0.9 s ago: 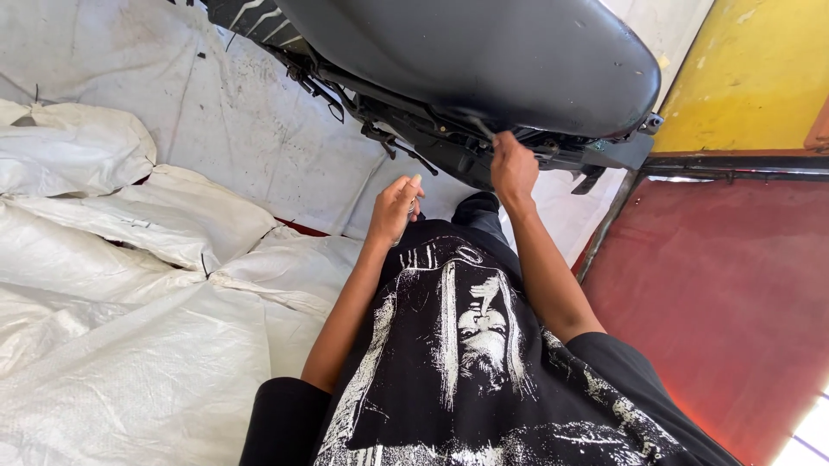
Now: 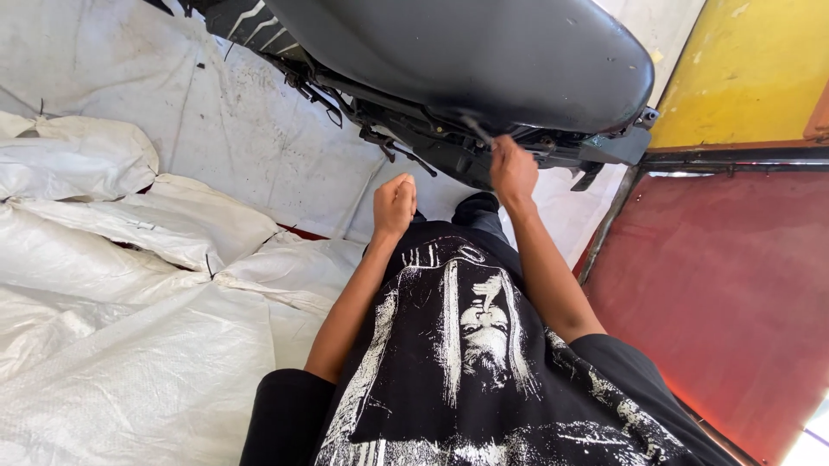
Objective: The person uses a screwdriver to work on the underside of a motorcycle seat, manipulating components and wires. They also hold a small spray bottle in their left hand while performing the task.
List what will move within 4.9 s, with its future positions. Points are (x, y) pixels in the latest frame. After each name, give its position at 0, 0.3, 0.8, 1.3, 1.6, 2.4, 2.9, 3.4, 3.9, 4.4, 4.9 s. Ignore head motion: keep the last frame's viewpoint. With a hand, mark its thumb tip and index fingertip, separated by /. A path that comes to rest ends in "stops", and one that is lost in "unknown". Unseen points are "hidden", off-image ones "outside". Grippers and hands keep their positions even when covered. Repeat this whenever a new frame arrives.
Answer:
slim metal screwdriver-like tool: (482, 133) (463, 138) (472, 136) (451, 128) (463, 133) (516, 144) (492, 138) (459, 136) (445, 138) (452, 137) (438, 125)
small clear spray bottle: (409, 203) (408, 206) (394, 226) (401, 227) (399, 225) (424, 206) (383, 151) hidden hidden hidden hidden
left hand: (412, 184)/(414, 204) (408, 188)/(409, 206) (405, 187)/(408, 205) (411, 188)/(414, 203) (402, 177)/(409, 194) (430, 154)/(435, 172) (406, 103)/(405, 103) (380, 97)/(389, 44) (371, 82)/(377, 30) (371, 80)/(374, 34) (369, 67)/(361, 29)
right hand: (496, 148)/(495, 147) (477, 148)/(478, 150) (485, 149)/(485, 147) (465, 140)/(463, 142) (478, 147)/(475, 153) (532, 151)/(535, 152) (506, 148)/(510, 153) (468, 147)/(473, 155) (449, 152)/(452, 161) (457, 151)/(459, 158) (445, 136)/(448, 142)

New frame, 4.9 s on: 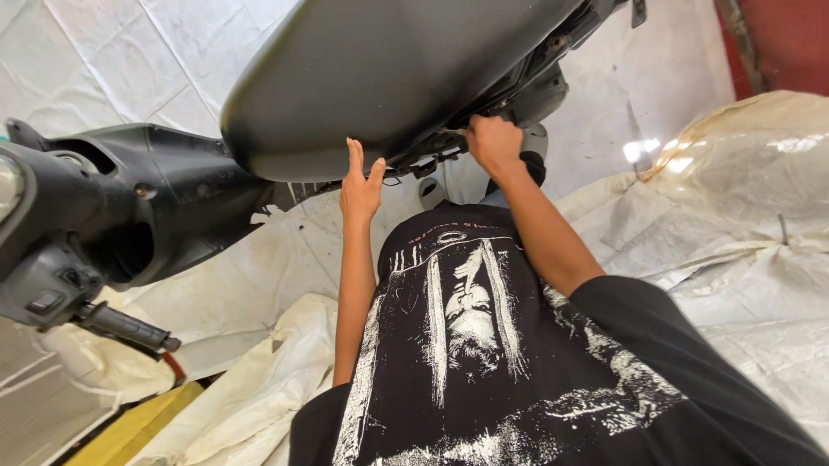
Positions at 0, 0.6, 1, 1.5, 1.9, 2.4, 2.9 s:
slim metal screwdriver-like tool: (456, 132) (454, 131) (467, 126) (460, 132) (471, 114) (460, 134) (487, 122)
right hand: (469, 133)/(477, 133) (467, 131)/(475, 134) (481, 127)/(491, 135) (475, 128)/(483, 132) (479, 114)/(488, 123) (472, 135)/(481, 140) (503, 131)/(505, 133)

